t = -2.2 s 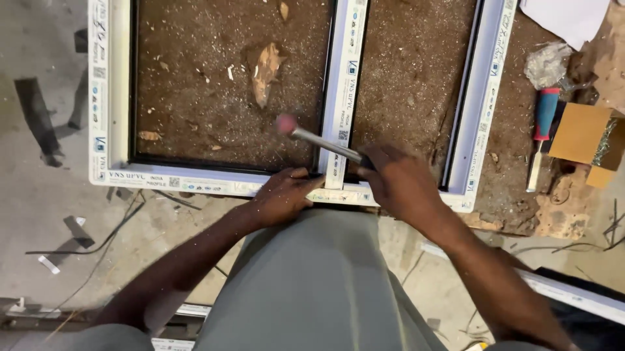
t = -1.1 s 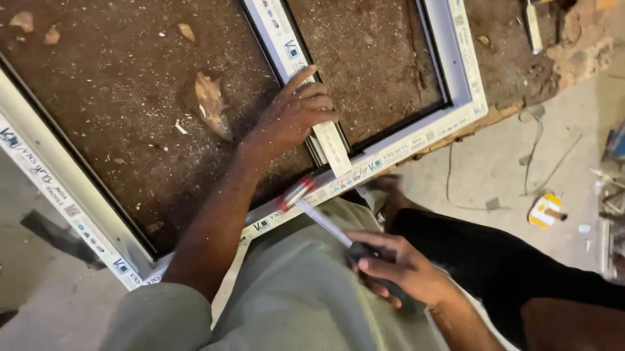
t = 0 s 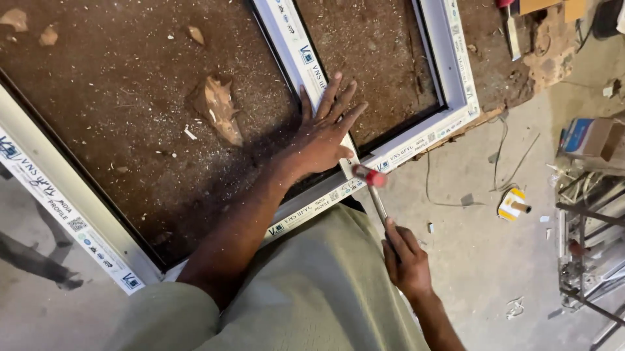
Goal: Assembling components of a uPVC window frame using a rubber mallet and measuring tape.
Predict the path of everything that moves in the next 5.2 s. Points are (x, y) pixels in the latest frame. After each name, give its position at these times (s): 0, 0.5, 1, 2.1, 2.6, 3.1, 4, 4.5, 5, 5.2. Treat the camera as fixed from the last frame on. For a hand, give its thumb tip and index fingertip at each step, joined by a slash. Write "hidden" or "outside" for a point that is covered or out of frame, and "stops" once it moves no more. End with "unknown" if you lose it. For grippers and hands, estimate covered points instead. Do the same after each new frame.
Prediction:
red-tipped mallet with black grip: (381, 211) (391, 209) (431, 141) outside outside outside (397, 15) (374, 136) (383, 131) (388, 133)
left hand: (348, 157)/(362, 102) (353, 151)/(368, 98) (363, 135)/(366, 82) outside outside outside (295, 45)/(284, 35) (354, 142)/(334, 128) (362, 167)/(343, 152) (362, 168)/(345, 150)
right hand: (390, 239)/(394, 219) (398, 232)/(398, 211) (421, 182)/(428, 162) outside outside outside (368, 62)/(378, 52) (383, 159)/(387, 138) (384, 157)/(389, 141) (389, 158)/(394, 143)

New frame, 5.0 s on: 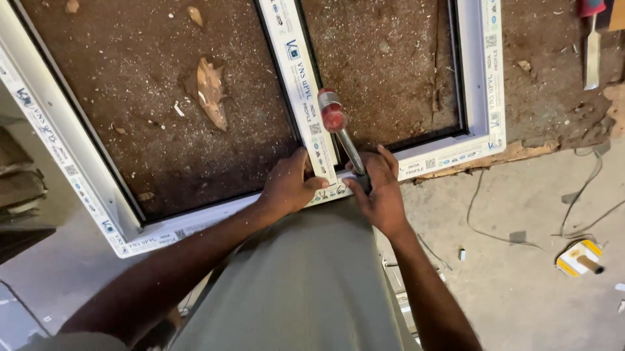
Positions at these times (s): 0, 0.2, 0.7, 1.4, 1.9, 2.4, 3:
red-tipped mallet with black grip: (350, 151) (353, 155) (363, 157) (412, 150) (416, 163) (416, 159) (484, 84)
white uPVC window frame with centre bar: (254, 49) (254, 49) (254, 49) (247, 59) (237, 62) stops
right hand: (345, 180)/(353, 165) (348, 183)/(356, 167) (369, 186)/(375, 167) (408, 167)/(414, 148) (412, 165)/(426, 153) (419, 163)/(429, 153) (472, 116)/(496, 95)

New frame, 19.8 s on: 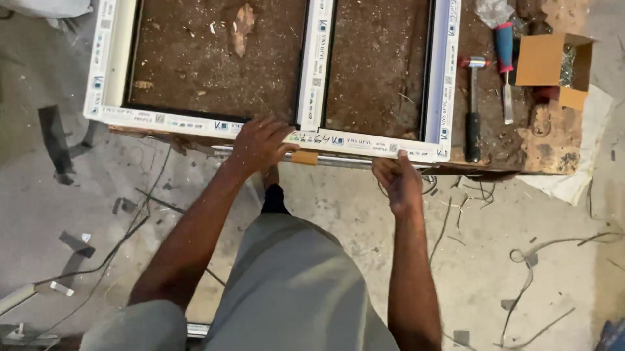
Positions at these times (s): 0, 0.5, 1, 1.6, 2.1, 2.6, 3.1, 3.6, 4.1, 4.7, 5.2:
white uPVC window frame with centre bar: (285, 44) (288, 23) (291, 15) (298, 28) (298, 32) (298, 33) (299, 25) stops
left hand: (295, 148)/(290, 129) (312, 113)/(303, 113) (311, 123)/(304, 110) (312, 131)/(298, 103) (314, 124)/(304, 106) (316, 126)/(298, 103) (318, 131)/(299, 102) (317, 131)/(303, 104) (317, 127)/(308, 107) (312, 128)/(309, 109) (314, 132)/(299, 109)
right hand: (406, 158)/(394, 158) (334, 124)/(340, 109) (330, 131)/(337, 109) (358, 144)/(352, 110) (355, 141)/(350, 109) (353, 142)/(349, 109) (353, 139)/(341, 107) (352, 146)/(327, 115) (351, 146)/(328, 116) (347, 143)/(326, 114) (332, 134)/(324, 120)

